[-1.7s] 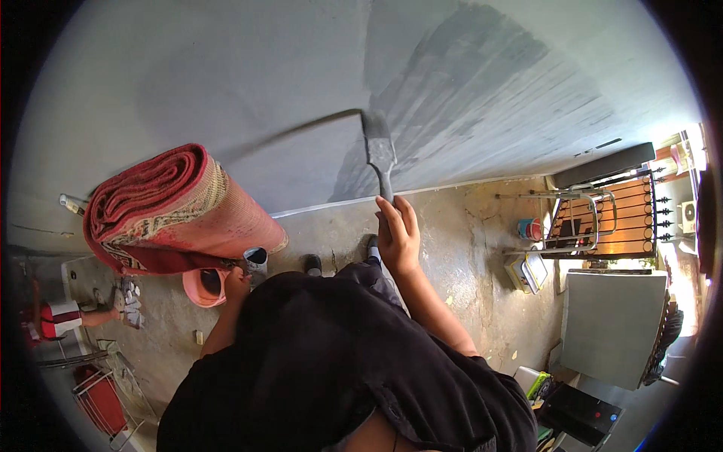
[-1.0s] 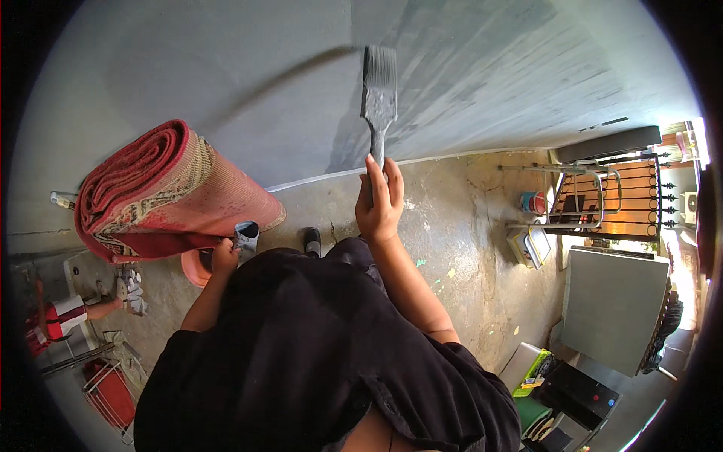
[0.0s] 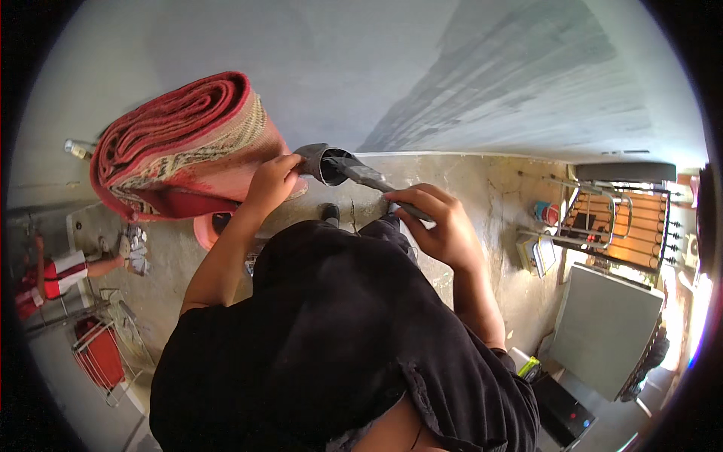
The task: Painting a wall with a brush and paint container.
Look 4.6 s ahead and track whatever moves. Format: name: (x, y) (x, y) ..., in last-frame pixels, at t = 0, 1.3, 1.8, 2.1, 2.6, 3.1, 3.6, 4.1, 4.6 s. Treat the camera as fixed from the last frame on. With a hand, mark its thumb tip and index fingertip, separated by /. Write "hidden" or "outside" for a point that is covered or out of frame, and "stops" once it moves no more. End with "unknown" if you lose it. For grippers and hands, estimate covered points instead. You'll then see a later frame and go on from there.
gray paintbrush: (368, 177) (404, 155) (392, 143) (405, 138) (391, 144) (385, 143) (384, 141) (390, 143) (398, 143)
gray paint cup with handle: (324, 164) (378, 156) (387, 134) (400, 129) (387, 135) (380, 133) (379, 133) (384, 132) (393, 135)
left hand: (295, 171)/(300, 160) (348, 167)/(356, 153) (361, 147)/(362, 137) (375, 142)/(374, 133) (364, 150)/(361, 139) (355, 146)/(353, 137) (351, 144)/(353, 134) (356, 145)/(357, 134) (366, 148)/(367, 136)
right hand: (403, 212)/(397, 196) (426, 190)/(415, 166) (650, 330)/(639, 336) (651, 307)/(644, 311) (603, 181)/(606, 182) (607, 193)/(605, 187) (533, 201)/(534, 204) (674, 304)/(667, 308) unknown

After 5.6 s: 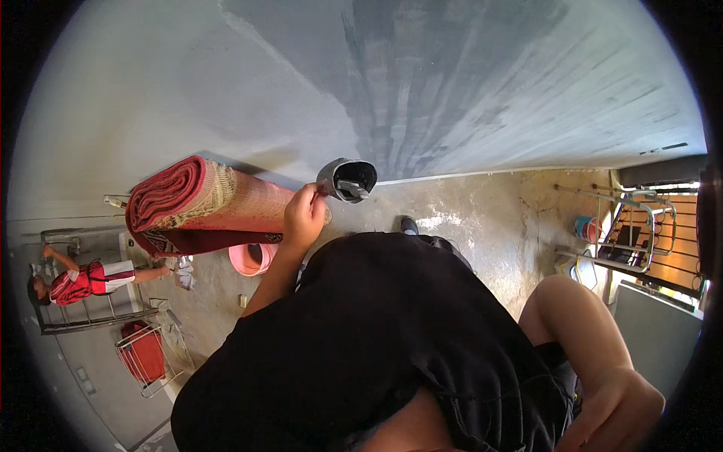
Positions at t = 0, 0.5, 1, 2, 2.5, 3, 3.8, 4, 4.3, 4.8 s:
gray paintbrush: (352, 188) (337, 193) (306, 207) (318, 219) (345, 214) (357, 219) (335, 217) (328, 224) (275, 234) (375, 172)
gray paint cup with handle: (348, 180) (332, 184) (300, 193) (312, 200) (337, 196) (351, 202) (327, 197) (318, 201) (298, 211) (299, 199)
left hand: (320, 194)/(320, 185) (305, 197)/(307, 188) (274, 206)/(274, 195) (285, 219)/(283, 210) (309, 220)/(306, 210) (321, 225)/(319, 215) (295, 214)/(293, 204) (287, 218)/(284, 203) (274, 224)/(271, 211) (274, 216)/(272, 206)

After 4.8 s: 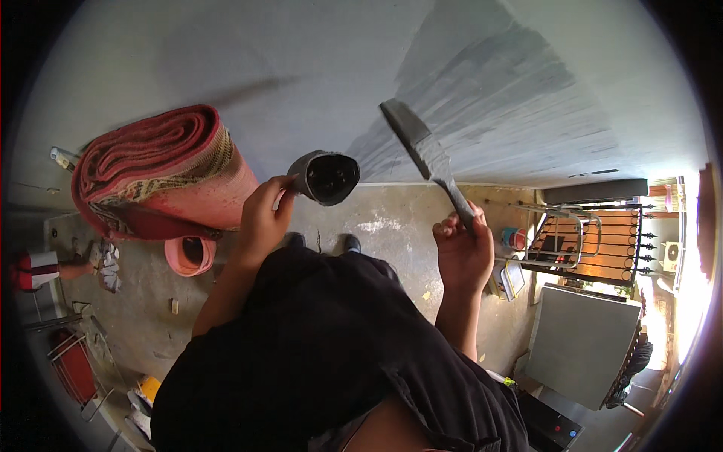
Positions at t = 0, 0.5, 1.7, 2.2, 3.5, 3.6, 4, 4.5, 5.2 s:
gray paintbrush: (429, 158) (423, 157) (396, 146) (391, 142) (366, 154) (374, 147) (414, 59) (445, 72) (452, 84)
gray paint cup with handle: (325, 177) (322, 190) (306, 190) (292, 186) (277, 186) (280, 191) (290, 189) (281, 189) (300, 181)
left hand: (291, 193)/(292, 181) (299, 213)/(295, 207) (281, 217)/(273, 210) (259, 203)/(255, 195) (247, 197)/(246, 188) (250, 198)/(248, 189) (254, 197)/(261, 188) (246, 198)/(249, 189) (262, 189)/(263, 184)
right hand: (483, 220)/(470, 201) (422, 207)/(411, 193) (404, 182)/(403, 185) (391, 176)/(385, 185) (363, 181)/(362, 197) (370, 177)/(369, 192) (407, 105)/(403, 121) (431, 114)/(424, 137) (440, 121)/(433, 144)

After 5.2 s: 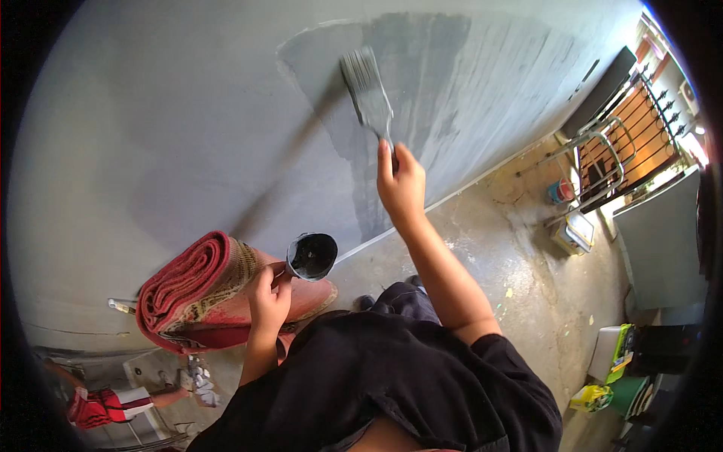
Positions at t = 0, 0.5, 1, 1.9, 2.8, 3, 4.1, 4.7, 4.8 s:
gray paintbrush: (373, 107) (387, 111) (413, 67) (402, 62) (395, 84) (405, 119) (382, 181) (361, 142) (359, 112)
gray paint cup with handle: (312, 255) (332, 233) (363, 207) (364, 207) (350, 224) (334, 236) (284, 283) (302, 291) (299, 292)
left hand: (285, 275)/(284, 270) (308, 254)/(306, 249) (336, 229)/(334, 219) (338, 229)/(335, 219) (324, 245)/(321, 237) (311, 260)/(308, 252) (264, 304)/(262, 300) (281, 312)/(277, 307) (280, 314)/(276, 309)
right hand: (384, 144)/(395, 166) (397, 148)/(411, 167) (459, 95)/(458, 81) (458, 94)/(455, 72) (439, 152)/(419, 115) (435, 176)/(423, 147) (410, 231)/(404, 206) (384, 202)/(381, 171) (381, 182)/(382, 146)

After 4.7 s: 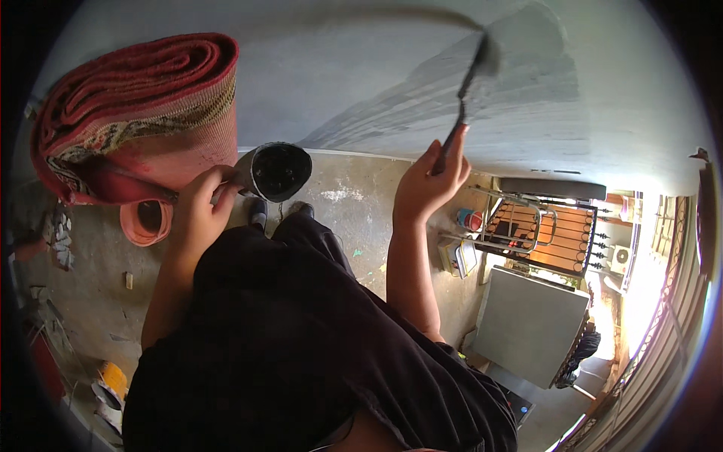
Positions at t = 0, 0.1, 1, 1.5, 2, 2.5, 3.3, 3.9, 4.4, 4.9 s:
gray paintbrush: (467, 90) (502, 79) (421, 103) (397, 106) (394, 99) (403, 98) (399, 119) (393, 126) (435, 89) (477, 72)
gray paint cup with handle: (277, 172) (271, 171) (271, 163) (277, 164) (289, 161) (287, 164) (268, 161) (260, 165) (274, 167) (270, 170)
left hand: (233, 185)/(232, 176) (230, 187)/(229, 178) (231, 178)/(229, 173) (235, 173)/(233, 168) (247, 164)/(246, 159) (243, 169)/(243, 162) (224, 175)/(222, 170) (216, 182)/(214, 178) (226, 182)/(225, 175) (223, 185)/(223, 180)
right hand: (433, 145)/(462, 124) (455, 132)/(492, 114) (396, 154)/(419, 132) (374, 150)/(398, 129) (372, 140)/(396, 121) (376, 141)/(401, 122) (378, 163)/(402, 142) (376, 171)/(396, 148) (410, 137)/(437, 116) (442, 122)/(474, 103)

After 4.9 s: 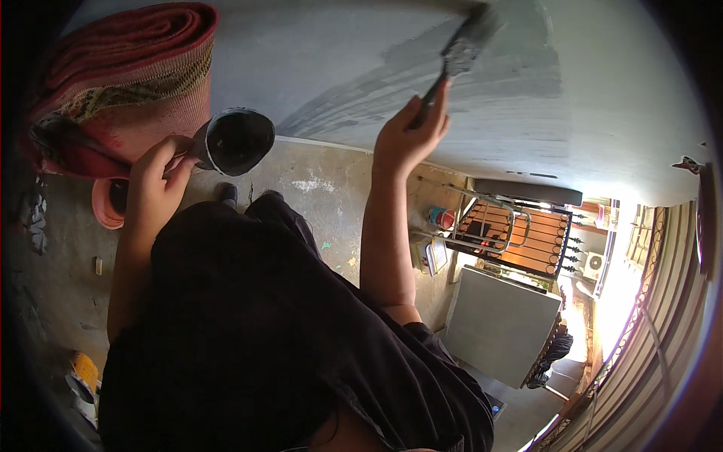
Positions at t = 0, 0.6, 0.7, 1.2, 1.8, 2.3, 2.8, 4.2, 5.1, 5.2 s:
gray paintbrush: (459, 56) (331, 141) (313, 166) (324, 191) (354, 211) (351, 225) (357, 225) (372, 179) (399, 212) (397, 213)
gray paint cup with handle: (236, 141) (234, 131) (229, 128) (248, 149) (339, 200) (342, 221) (349, 219) (368, 170) (398, 206) (397, 206)
left hand: (188, 155)/(188, 148) (194, 141)/(199, 126) (188, 140)/(193, 126) (208, 163)/(215, 147) (308, 212)/(311, 200) (319, 238)/(319, 229) (325, 237)/(325, 227) (345, 178)/(347, 172) (380, 211)/(385, 207) (379, 212)/(383, 207)
right hand: (419, 104)/(453, 86) (371, 202)/(365, 173) (373, 224)/(360, 193) (378, 231)/(364, 205) (448, 293)/(453, 269) (466, 355)/(461, 357) (451, 365)/(445, 363) (330, 292)/(325, 292) (345, 284)/(340, 283) (348, 281)/(343, 282)

